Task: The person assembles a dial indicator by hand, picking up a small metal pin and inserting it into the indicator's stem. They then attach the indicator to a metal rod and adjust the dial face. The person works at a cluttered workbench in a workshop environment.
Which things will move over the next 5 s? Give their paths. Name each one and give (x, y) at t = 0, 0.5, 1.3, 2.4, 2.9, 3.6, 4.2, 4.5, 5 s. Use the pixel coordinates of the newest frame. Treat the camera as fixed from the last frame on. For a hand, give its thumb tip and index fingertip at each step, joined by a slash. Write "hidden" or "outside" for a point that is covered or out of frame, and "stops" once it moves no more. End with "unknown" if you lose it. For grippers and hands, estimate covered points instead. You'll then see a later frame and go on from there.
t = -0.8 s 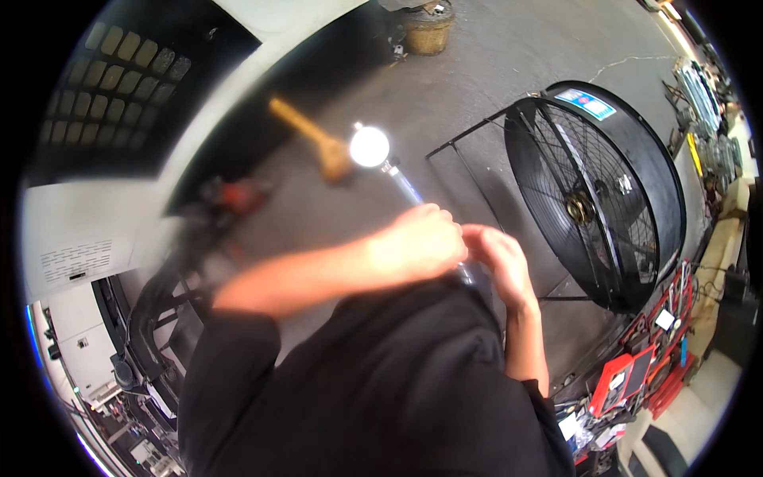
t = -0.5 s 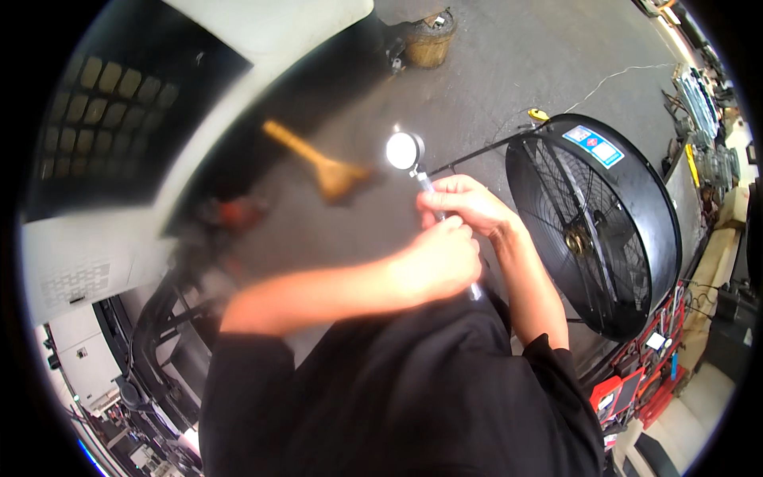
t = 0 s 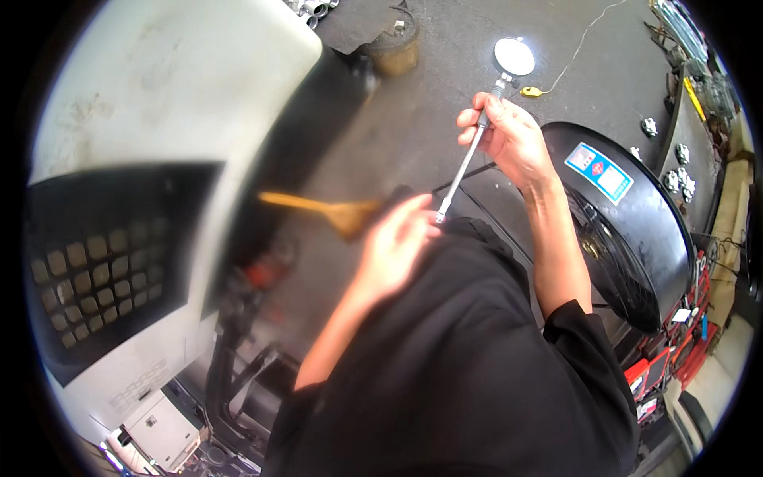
dial bore gauge with white face and metal rod: (486, 116) (472, 7) outside hidden hidden hidden hidden hidden hidden
left hand: (418, 215)/(427, 199) (400, 75)/(412, 78) outside unknown
right hand: (493, 99)/(473, 107) outside/(457, 2) outside unknown

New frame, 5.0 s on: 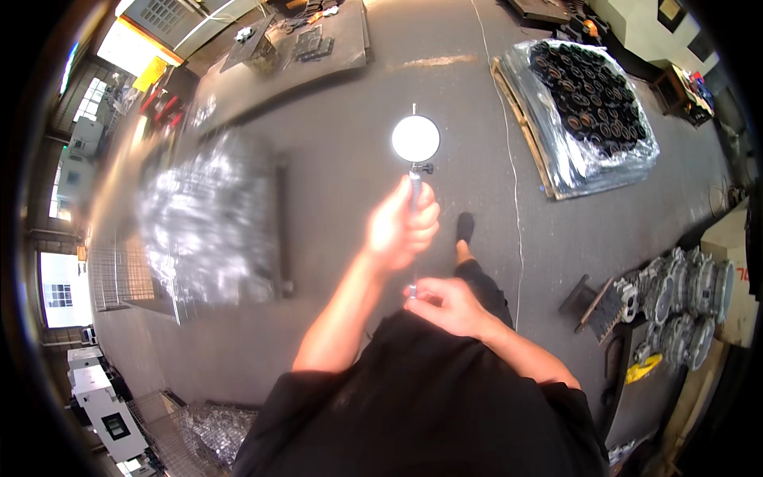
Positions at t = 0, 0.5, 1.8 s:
dial bore gauge with white face and metal rod: (415, 196) (433, 40) outside
left hand: (401, 174)/(418, 206) (421, 33)/(435, 45) outside
right hand: (410, 304)/(408, 295) (456, 41)/(455, 37) outside

